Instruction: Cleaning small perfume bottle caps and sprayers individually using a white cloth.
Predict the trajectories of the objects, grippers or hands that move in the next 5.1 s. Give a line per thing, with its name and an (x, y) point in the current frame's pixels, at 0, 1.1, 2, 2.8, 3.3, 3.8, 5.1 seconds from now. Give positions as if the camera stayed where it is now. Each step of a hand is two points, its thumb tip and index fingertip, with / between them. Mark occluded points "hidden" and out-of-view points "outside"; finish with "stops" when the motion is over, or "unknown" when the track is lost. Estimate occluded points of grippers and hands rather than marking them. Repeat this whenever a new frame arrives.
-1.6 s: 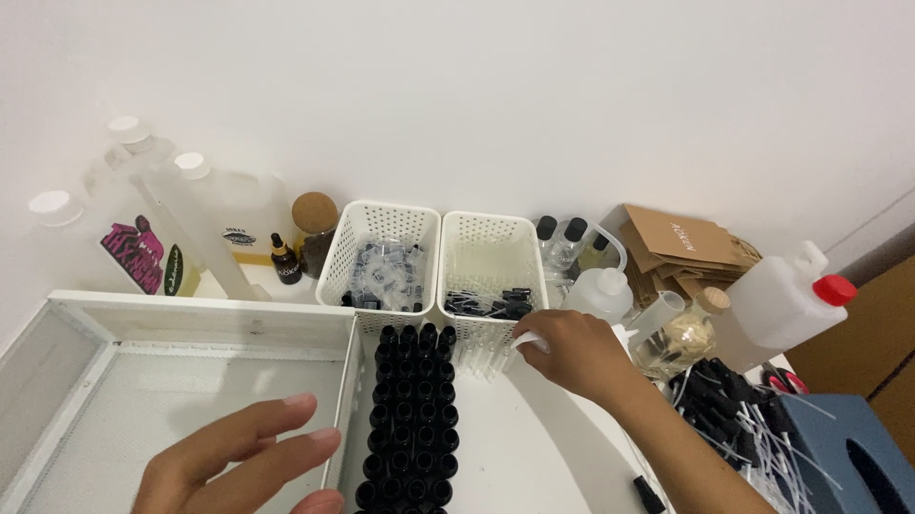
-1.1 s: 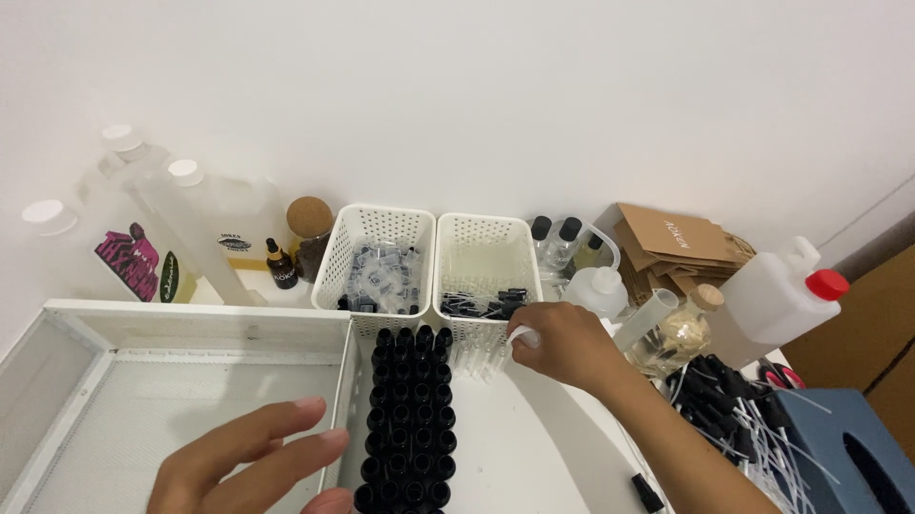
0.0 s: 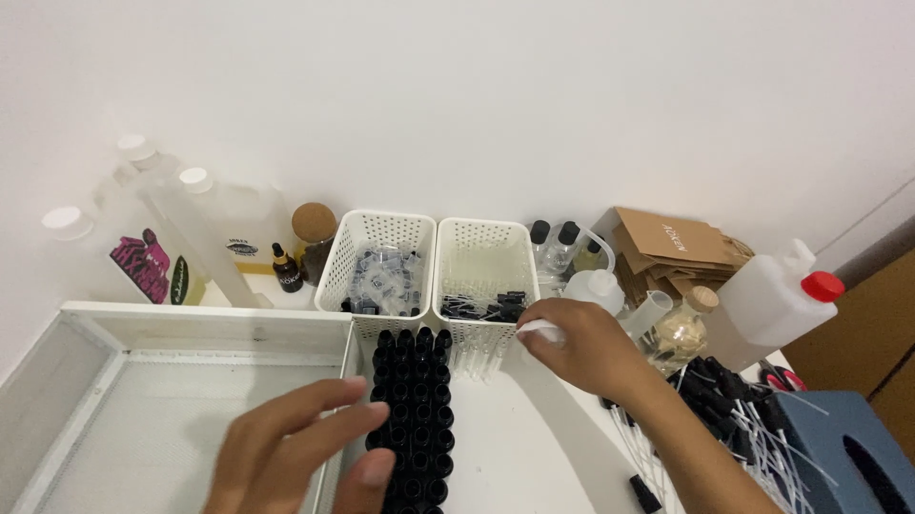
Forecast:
white cloth: (542, 331) (674, 350) (673, 331) (612, 363) (609, 349) (583, 380) (600, 359)
clear glass vial: hidden hidden hidden (592, 386) (567, 386) (536, 367) (550, 341)
left hand: (376, 443)/(384, 410) (445, 275)/(447, 268) (440, 253)/(446, 252) (590, 382)/(592, 337) (596, 398)/(571, 391) (565, 371)/(577, 361) (557, 346)/(548, 330)
right hand: (528, 338)/(521, 328) (677, 346)/(669, 337) (690, 344)/(681, 307) (627, 327)/(591, 329) (608, 356)/(551, 323) (579, 383)/(561, 360) (621, 354)/(602, 322)

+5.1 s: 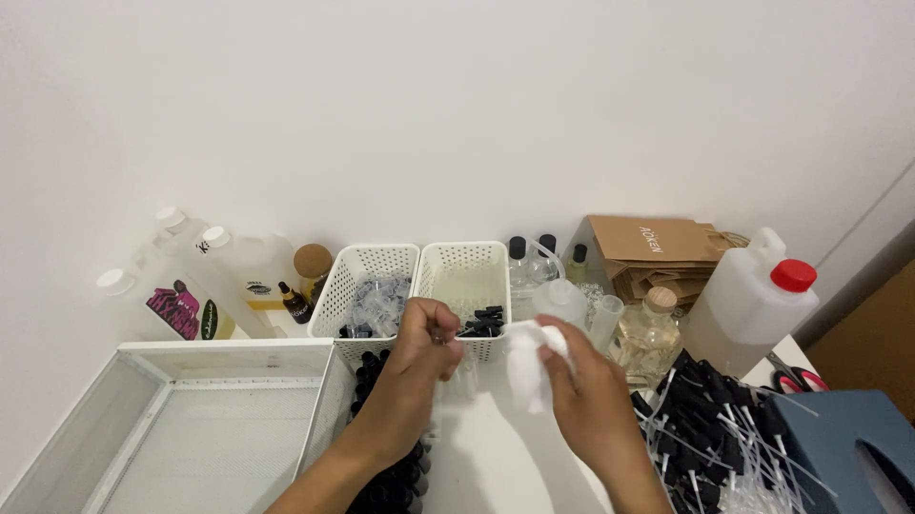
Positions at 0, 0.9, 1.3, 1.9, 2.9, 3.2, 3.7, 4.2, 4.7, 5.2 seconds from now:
white cloth: (529, 360) (504, 388) (492, 371) (512, 383) (513, 444) (517, 463) (515, 455) (505, 402) (450, 480) (497, 439)
clear glass vial: (455, 344) (486, 342) (481, 348) (474, 357) (508, 364) (523, 394) (505, 389) (413, 449) (334, 511) (375, 502)
left hand: (459, 348)/(455, 334) (489, 344)/(502, 331) (490, 328)/(485, 351) (491, 360)/(489, 352) (508, 390)/(503, 376) (504, 400)/(500, 406) (496, 397)/(502, 373) (424, 459)/(396, 437) (326, 510)/(294, 513) (364, 495)/(347, 476)
right hand: (543, 354)/(535, 325) (502, 374)/(495, 370) (488, 377)/(500, 348) (526, 361)/(507, 371) (526, 356)/(492, 369) (518, 365)/(502, 402) (510, 365)/(490, 391) (525, 363)/(527, 389) (462, 488)/(448, 465) (491, 426)/(487, 412)

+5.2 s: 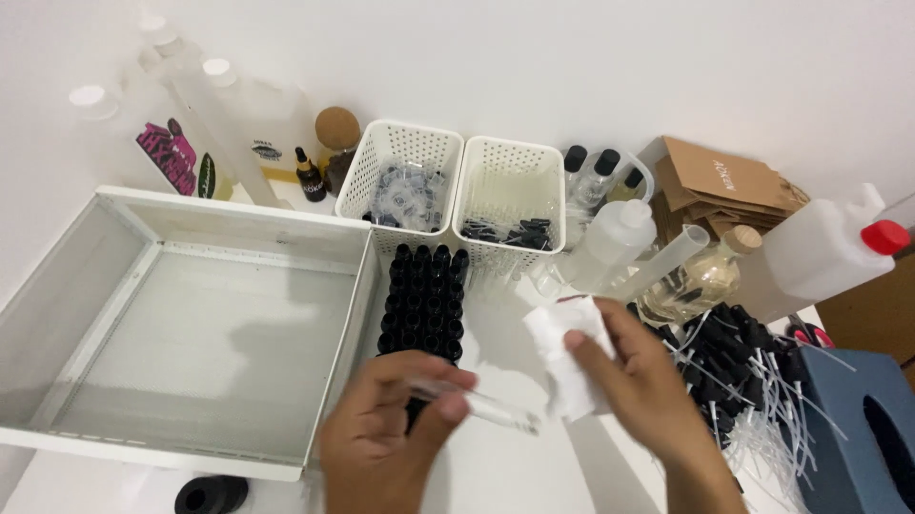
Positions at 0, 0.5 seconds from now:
white cloth: (569, 354) (557, 416)
clear glass vial: (479, 405) (531, 399)
left hand: (468, 397)/(443, 375) (557, 396)/(545, 381)
right hand: (570, 342)/(556, 326) (578, 408)/(557, 416)

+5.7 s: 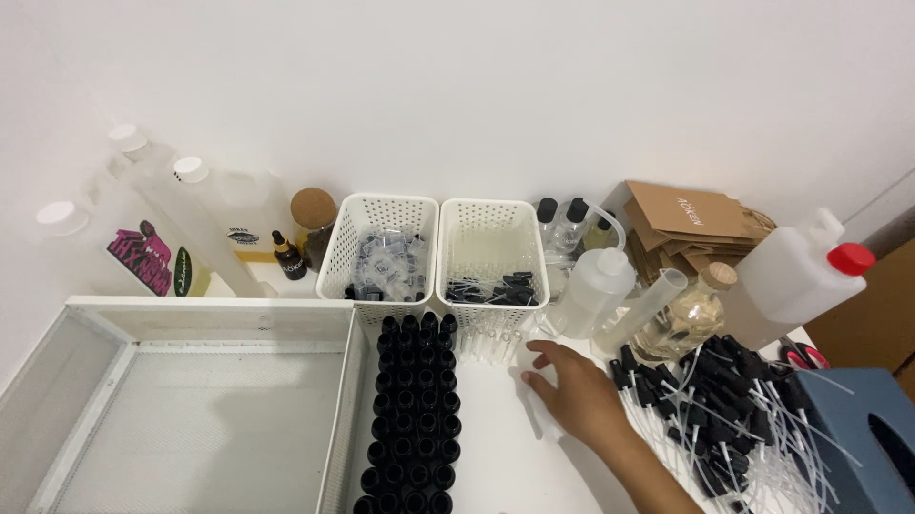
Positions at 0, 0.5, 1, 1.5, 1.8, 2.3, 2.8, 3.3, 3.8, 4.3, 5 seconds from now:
white cloth: hidden (594, 411) (594, 411) (594, 411) (584, 388) (549, 335) (537, 372) (538, 375) (530, 367) (541, 361) (552, 370)
clear glass vial: hidden hidden hidden hidden hidden (497, 242) (582, 331) (627, 321) (605, 315) stops
right hand: (528, 375)/(532, 349) (571, 365)/(570, 372) (616, 366)/(616, 373) (624, 363)/(618, 364) (629, 365)/(620, 364) (612, 319)/(593, 297) (610, 334)/(574, 302) (610, 334)/(571, 301) (609, 331)/(578, 297) (623, 334)/(591, 297) (641, 331)/(595, 297)

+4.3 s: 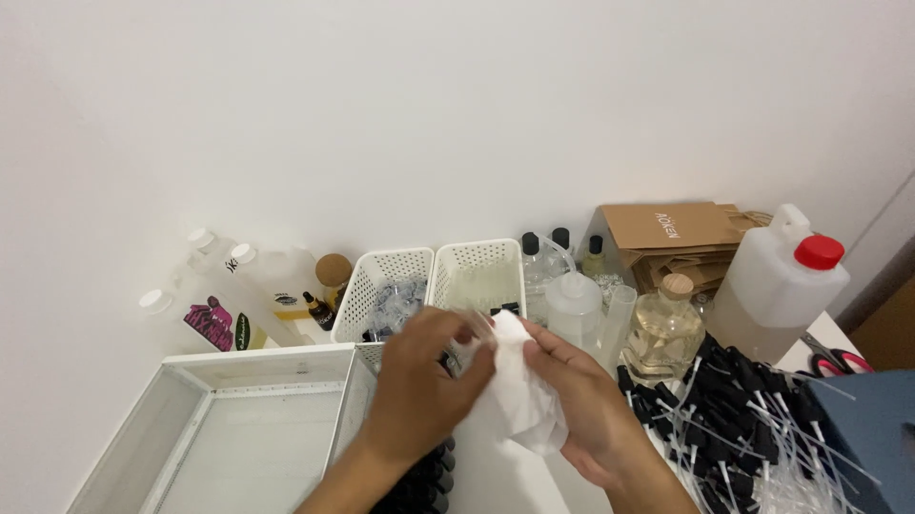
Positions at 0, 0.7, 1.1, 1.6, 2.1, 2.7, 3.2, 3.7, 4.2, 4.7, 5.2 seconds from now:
white cloth: (523, 385) (532, 393) (526, 403) (510, 381) (527, 401) (522, 383) (545, 406) (540, 437) (514, 445) (518, 442) (524, 452)
clear glass vial: (479, 327) (499, 329) (497, 297) (459, 348) (474, 355) (474, 378) (472, 388) (453, 384) (441, 387) (465, 392) (471, 397)
left hand: (492, 345)/(492, 334) (507, 351)/(506, 338) (509, 347)/(508, 337) (476, 383)/(477, 358) (479, 376)/(471, 359) (480, 389)/(470, 371) (475, 384)/(464, 365) (440, 390)/(433, 364) (461, 390)/(451, 368) (473, 407)/(477, 368) (466, 397)/(472, 367)
right hand: (529, 350)/(518, 321) (539, 346)/(517, 320) (533, 350)/(518, 322) (522, 347)/(510, 312) (509, 356)/(498, 328) (513, 329)/(459, 307) (518, 346)/(504, 336) (480, 404)/(476, 418) (470, 407)/(460, 410) (471, 424)/(470, 399) (482, 442)/(474, 402)

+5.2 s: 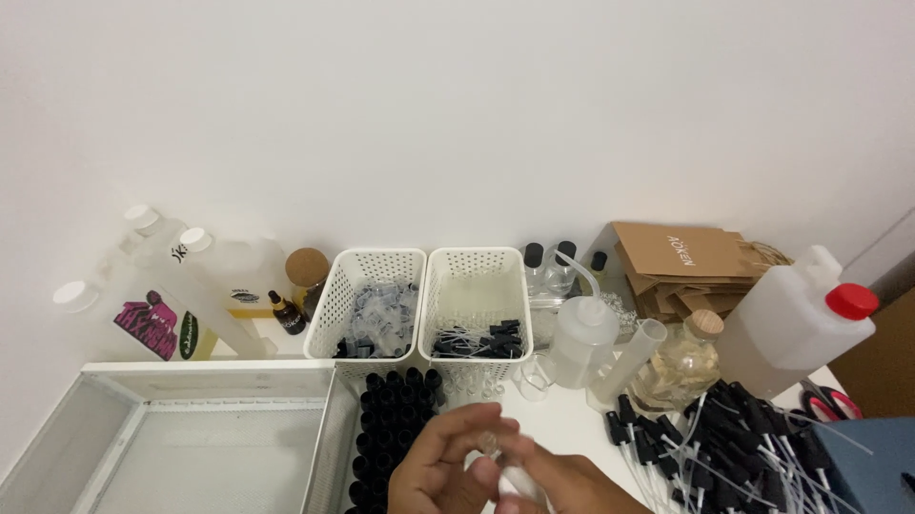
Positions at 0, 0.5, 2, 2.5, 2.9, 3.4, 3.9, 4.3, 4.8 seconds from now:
white cloth: (518, 485) (542, 487) (615, 428) (547, 450) (521, 457) (557, 409) (530, 413) (524, 409) (519, 410)
clear glass vial: (490, 447) (513, 464) (501, 423) (474, 438) (488, 435) (526, 388) (509, 399) (504, 398) (500, 399)
left hand: (494, 456)/(496, 413) (507, 465)/(525, 443) (438, 444)/(458, 457) (463, 460)/(468, 434) (449, 454)/(444, 416) (387, 446)/(399, 429) (387, 452)/(398, 431) (395, 451)/(407, 431) (399, 447)/(411, 427)
right hand: (500, 500)/(484, 445) (526, 508)/(508, 466) (624, 385)/(609, 374) (509, 481)/(498, 418) (481, 458)/(489, 442) (530, 405)/(534, 398) (509, 413)/(517, 400) (510, 409)/(516, 398) (509, 412)/(508, 397)

